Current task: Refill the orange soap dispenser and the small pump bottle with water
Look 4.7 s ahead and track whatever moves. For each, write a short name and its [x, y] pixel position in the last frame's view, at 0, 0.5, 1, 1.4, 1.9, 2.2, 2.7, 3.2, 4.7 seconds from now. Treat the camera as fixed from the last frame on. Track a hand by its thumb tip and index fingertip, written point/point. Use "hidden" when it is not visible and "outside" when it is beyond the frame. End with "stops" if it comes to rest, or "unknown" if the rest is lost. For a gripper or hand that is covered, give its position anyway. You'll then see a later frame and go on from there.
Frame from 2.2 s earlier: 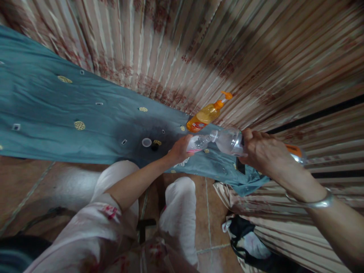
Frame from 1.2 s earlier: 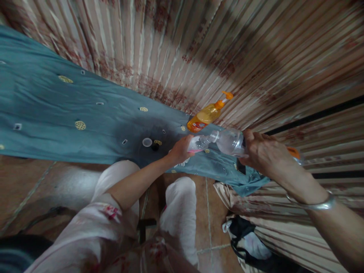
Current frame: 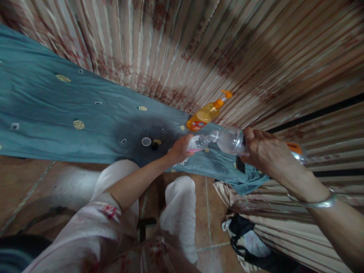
small clear bottle with pink and white label: [195, 143] [194, 143] [194, 143] [194, 143] [194, 143] [194, 143] [191, 142] [190, 141] [186, 140]
left hand: [192, 152]/[195, 139] [192, 153]/[195, 139] [192, 153]/[195, 139] [193, 152]/[195, 139] [192, 152]/[196, 139] [191, 152]/[194, 140] [188, 151]/[192, 138] [189, 150]/[191, 137] [187, 149]/[188, 135]
right hand: [245, 152]/[245, 141] [245, 151]/[244, 140] [243, 153]/[245, 140] [244, 153]/[246, 140] [245, 153]/[248, 142] [244, 153]/[248, 141] [244, 151]/[244, 136] [244, 148]/[243, 135] [244, 141]/[237, 131]

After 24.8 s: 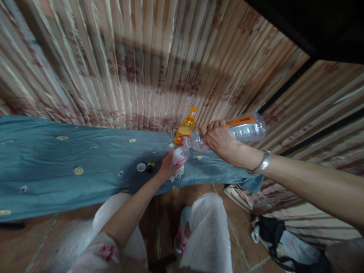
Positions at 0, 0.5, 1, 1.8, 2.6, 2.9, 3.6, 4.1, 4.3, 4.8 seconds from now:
large clear plastic bottle with orange label: [226, 135] [226, 133] [226, 133] [225, 132] [225, 131] [225, 130] [225, 130] [225, 129] stops
right hand: [209, 132]/[208, 128] [209, 131]/[208, 128] [208, 131]/[207, 127] [206, 130]/[206, 126] [205, 130]/[204, 126] [205, 130]/[204, 125] [203, 130]/[203, 125] [202, 130]/[202, 124] stops

